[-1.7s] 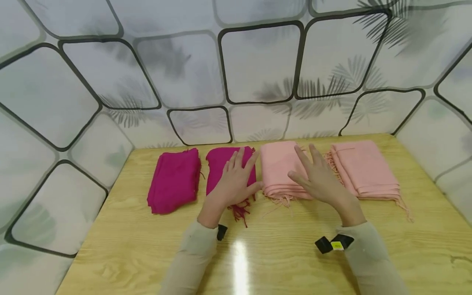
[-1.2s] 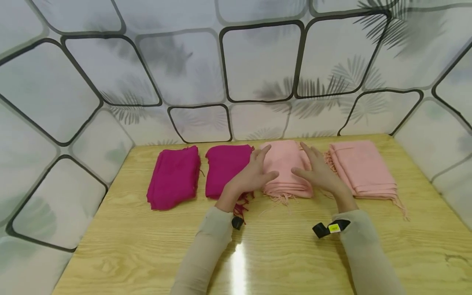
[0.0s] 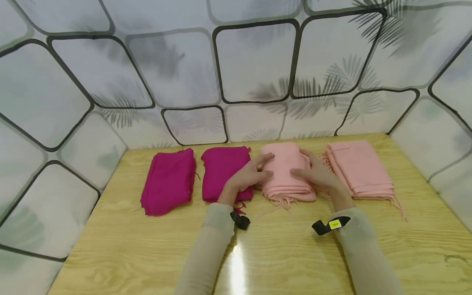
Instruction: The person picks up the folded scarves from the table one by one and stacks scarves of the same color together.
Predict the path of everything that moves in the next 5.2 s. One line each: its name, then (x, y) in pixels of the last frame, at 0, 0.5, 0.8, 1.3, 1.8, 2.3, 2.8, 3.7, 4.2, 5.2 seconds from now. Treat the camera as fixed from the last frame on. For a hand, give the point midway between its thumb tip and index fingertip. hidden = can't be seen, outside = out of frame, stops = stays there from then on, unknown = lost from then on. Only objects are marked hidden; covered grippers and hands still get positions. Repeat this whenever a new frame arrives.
light pink folded scarf: (286, 171) (284, 173) (282, 174) (285, 173) (288, 169) (289, 160) (294, 161) (295, 163) (295, 164) (294, 168)
left hand: (274, 164) (279, 168) (280, 167) (282, 163) (284, 162) (283, 156) (289, 161) (291, 163) (291, 165) (290, 171)
right hand: (295, 159) (291, 158) (289, 158) (290, 157) (293, 154) (295, 147) (297, 149) (300, 150) (301, 152) (300, 156)

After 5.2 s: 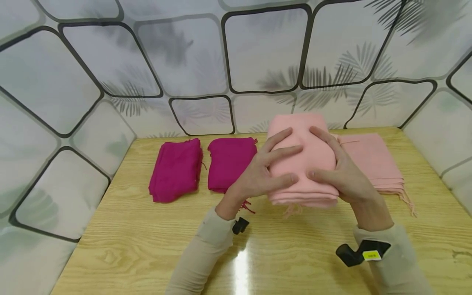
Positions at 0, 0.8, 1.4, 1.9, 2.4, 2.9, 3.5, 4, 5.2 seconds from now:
light pink folded scarf: (302, 160) (311, 170) (316, 176) (314, 184) (315, 199) (317, 201) (317, 207) (317, 218) (316, 231)
left hand: (298, 163) (308, 174) (313, 181) (311, 189) (312, 201) (313, 203) (313, 208) (312, 218) (314, 236)
right hand: (308, 148) (318, 159) (323, 167) (321, 175) (320, 190) (320, 193) (315, 200) (313, 212) (317, 224)

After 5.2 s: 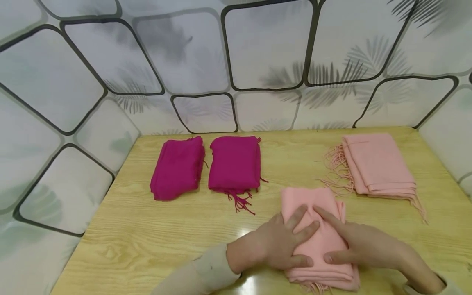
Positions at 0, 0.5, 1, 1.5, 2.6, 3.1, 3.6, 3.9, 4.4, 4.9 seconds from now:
left hand: (316, 241) (317, 244) (317, 244) (317, 244) (317, 245) (317, 242) (310, 220) (310, 204) (321, 191) (340, 179)
right hand: (318, 229) (318, 230) (319, 230) (319, 229) (319, 231) (319, 231) (329, 224) (337, 214) (349, 197) (368, 175)

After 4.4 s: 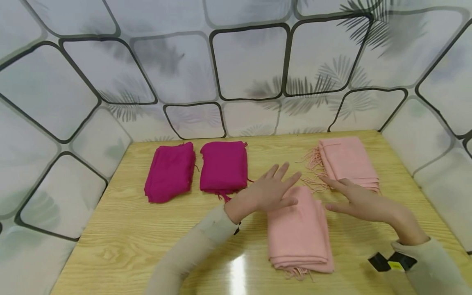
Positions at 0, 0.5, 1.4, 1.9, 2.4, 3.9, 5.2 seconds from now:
light pink folded scarf: (348, 164) (348, 164) (348, 164) (344, 166) (337, 164) (326, 162) (314, 160)
left hand: (299, 186) (315, 176) (334, 156) (339, 161) (339, 161) (330, 158) (316, 157)
right hand: (322, 190) (339, 172) (359, 155) (355, 158) (349, 157) (333, 154) (319, 151)

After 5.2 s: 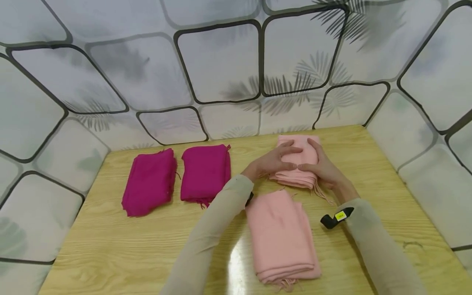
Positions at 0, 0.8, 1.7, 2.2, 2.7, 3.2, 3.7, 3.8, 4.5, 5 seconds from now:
light pink folded scarf: (297, 161) (293, 157) (282, 155) (281, 158) (281, 167) (276, 177) (272, 180) (272, 179) (278, 190) (278, 194)
left hand: (299, 158) (296, 154) (286, 152) (285, 156) (284, 167) (280, 178) (275, 180) (275, 181) (279, 191) (278, 197)
right hand: (302, 152) (299, 146) (290, 142) (290, 144) (288, 154) (285, 166) (281, 169) (281, 170) (290, 175) (291, 177)

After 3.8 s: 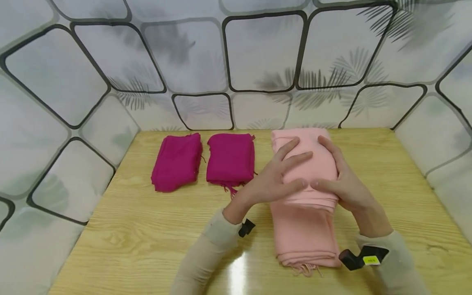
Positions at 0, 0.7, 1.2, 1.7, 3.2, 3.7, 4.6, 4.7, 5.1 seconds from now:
light pink folded scarf: (305, 168) (311, 178) (312, 181) (315, 184) (314, 210) (310, 216) (306, 219) stops
left hand: (308, 169) (313, 179) (313, 183) (316, 186) (316, 211) (314, 218) (310, 225) stops
right hand: (314, 159) (325, 165) (326, 166) (330, 169) (320, 196) (317, 202) (310, 208) stops

